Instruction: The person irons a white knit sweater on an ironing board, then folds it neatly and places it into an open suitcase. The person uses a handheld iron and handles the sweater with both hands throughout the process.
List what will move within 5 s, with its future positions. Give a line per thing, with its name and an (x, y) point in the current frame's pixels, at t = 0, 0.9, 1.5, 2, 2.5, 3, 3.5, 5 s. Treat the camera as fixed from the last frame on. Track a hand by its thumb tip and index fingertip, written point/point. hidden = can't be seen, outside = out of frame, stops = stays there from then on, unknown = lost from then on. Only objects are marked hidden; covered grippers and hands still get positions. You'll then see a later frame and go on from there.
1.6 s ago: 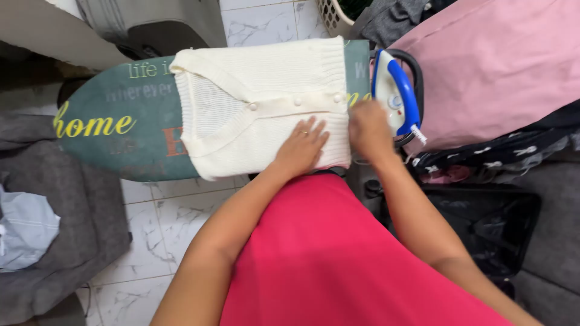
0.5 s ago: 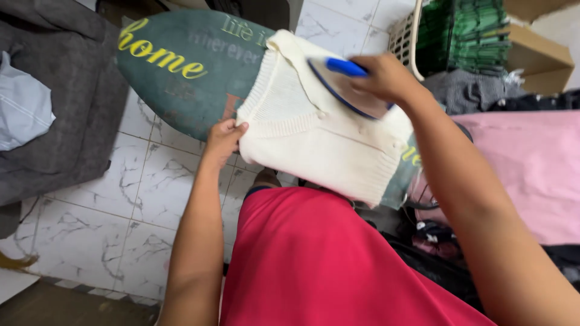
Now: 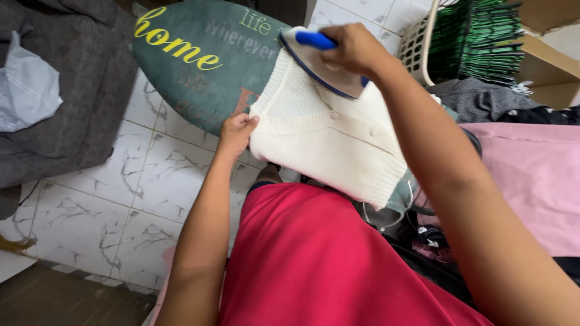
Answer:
blue and white iron: (324, 62) (375, 106) (355, 99) (334, 100) (331, 75) (305, 90) (331, 86) (349, 131)
left hand: (257, 118)/(258, 126) (253, 117)/(256, 122) (255, 116)/(256, 121) (251, 117)/(253, 119) (255, 119)/(255, 121) (259, 129)/(256, 121) (257, 131)/(249, 124) (318, 116)/(317, 106)
right hand: (327, 57)/(320, 43) (384, 107)/(376, 87) (363, 105)/(348, 83) (344, 105)/(324, 88) (333, 75)/(322, 55) (306, 93)/(290, 73) (332, 89)/(316, 65) (347, 126)/(366, 103)

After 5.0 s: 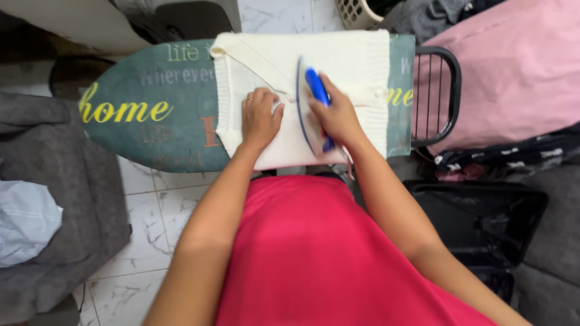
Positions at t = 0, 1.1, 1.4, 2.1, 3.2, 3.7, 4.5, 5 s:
white knit sweater: (295, 98) (295, 98) (295, 98) (295, 98) (295, 98) (306, 100) (298, 101) (286, 114)
blue and white iron: (316, 107) (354, 111) (371, 106) (379, 122) (428, 121) (378, 119) (326, 140) (304, 127)
left hand: (284, 107)/(278, 99) (282, 108)/(278, 91) (323, 126)/(329, 106) (329, 129)/(331, 104) (271, 140)/(257, 118) (243, 171)/(239, 165) (260, 181)/(262, 175) (251, 182)/(253, 192)
right hand: (312, 104)/(319, 73) (353, 114)/(365, 82) (370, 104)/(379, 78) (377, 120)/(387, 91) (434, 121)/(417, 90) (381, 127)/(363, 105) (334, 144)/(316, 123) (312, 129)/(290, 111)

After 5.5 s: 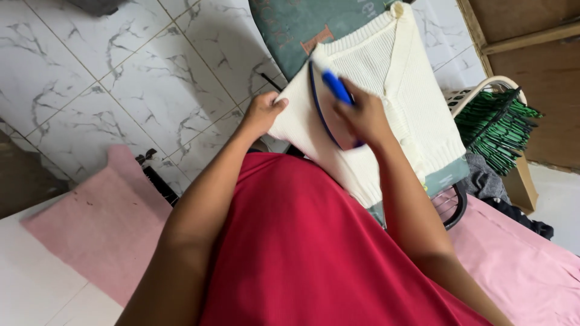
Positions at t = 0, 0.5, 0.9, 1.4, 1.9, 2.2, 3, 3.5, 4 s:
blue and white iron: (334, 102) (364, 146) (367, 152) (364, 143) (358, 115) (392, 171) (366, 162) (362, 148) (323, 107)
left hand: (287, 102)/(278, 109) (314, 62)/(318, 63) (316, 57)/(317, 59) (237, 48)/(237, 59) (293, 117)/(295, 107) (288, 115)/(285, 116) (269, 109)/(274, 101) (270, 105)/(269, 97) (268, 104)/(268, 96)
right hand: (336, 111)/(340, 88) (366, 151)/(372, 125) (366, 158)/(372, 133) (364, 149)/(369, 124) (359, 117)/(363, 89) (395, 179)/(401, 154) (367, 167)/(372, 143) (363, 152)/(367, 126) (325, 110)/(326, 82)

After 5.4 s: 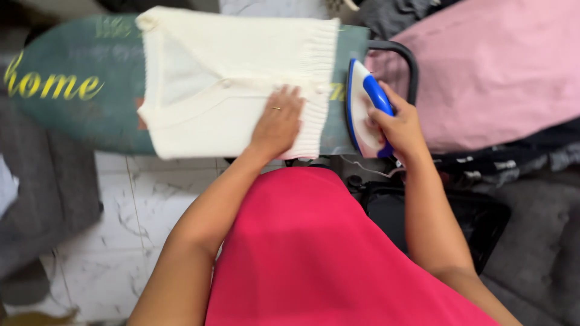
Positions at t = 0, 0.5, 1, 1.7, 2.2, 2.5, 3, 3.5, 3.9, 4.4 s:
blue and white iron: (370, 109) (379, 97) (383, 95) (383, 95) (383, 95) (383, 95) (383, 95) (366, 100) (316, 113) (326, 104)
left hand: (295, 119)/(296, 97) (325, 122)/(325, 87) (173, 109)/(128, 86) (152, 11)/(154, 12) (167, 85)/(172, 90) (183, 125)/(176, 116) (303, 141)/(310, 122) (248, 108)/(245, 88) (261, 120)/(250, 86) (262, 123)/(250, 86)
right hand: (369, 115)/(373, 86) (401, 80)/(387, 97) (317, 78)/(340, 59) (320, 22)/(329, 29) (318, 109)/(321, 113) (317, 115)/(320, 119) (343, 110)/(351, 98) (362, 95)/(382, 54) (314, 106)/(324, 75) (322, 93)/(334, 65)

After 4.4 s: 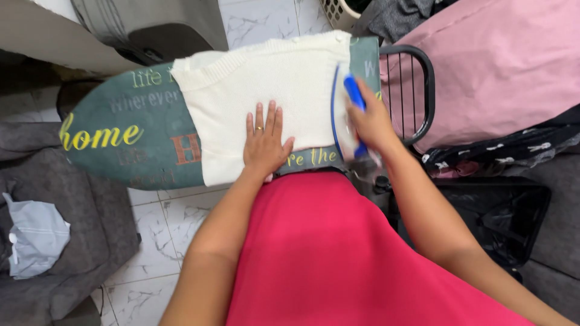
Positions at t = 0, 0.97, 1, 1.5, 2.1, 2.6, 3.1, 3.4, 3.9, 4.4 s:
white knit sweater: (263, 101) (266, 112) (267, 113) (256, 108) (259, 104) (252, 103) (257, 106) (250, 108) (250, 111) (254, 113)
blue and white iron: (352, 115) (211, 100) (210, 101) (330, 85) (274, 108) (278, 122) (293, 125) (336, 126) (304, 136) (307, 143)
left hand: (293, 141)/(278, 109) (208, 160)/(214, 173) (208, 160)/(215, 174) (204, 164)/(213, 169) (209, 162)/(215, 164) (209, 165)/(217, 165) (212, 169)/(215, 168) (211, 171)/(214, 169) (200, 173)/(206, 174) (199, 175)/(205, 176)
right hand: (349, 107)/(356, 79) (208, 105)/(182, 91) (201, 105)/(174, 91) (329, 91)/(309, 70) (271, 115)/(248, 100) (273, 132)/(254, 113) (290, 133)/(268, 119) (334, 140)/(315, 120) (308, 145)/(282, 131) (305, 154)/(279, 139)

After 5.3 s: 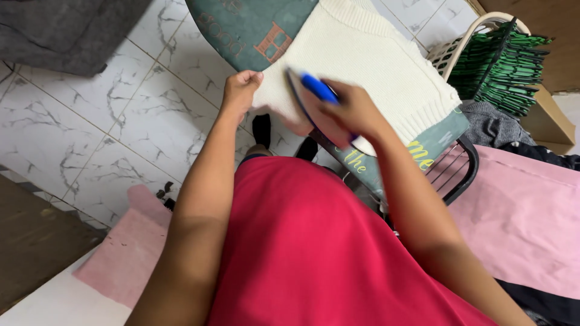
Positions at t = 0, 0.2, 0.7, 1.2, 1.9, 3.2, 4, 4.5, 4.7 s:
blue and white iron: (321, 106) (318, 102) (308, 87) (300, 68) (320, 62) (375, 115) (461, 185) (465, 175) (456, 184)
left hand: (262, 74)/(264, 79) (260, 73)/(263, 78) (260, 74)/(263, 80) (260, 75)/(263, 81) (259, 73)/(263, 77) (259, 70)/(261, 74) (392, 112)/(403, 83) (418, 142)/(429, 113) (362, 112)/(371, 84)
right hand: (323, 109)/(322, 82) (322, 99)/(315, 75) (312, 84)/(307, 57) (300, 65)/(295, 44) (320, 59)/(315, 37) (365, 116)/(363, 92) (456, 187)/(466, 171) (465, 170)/(486, 163) (469, 133)/(491, 127)

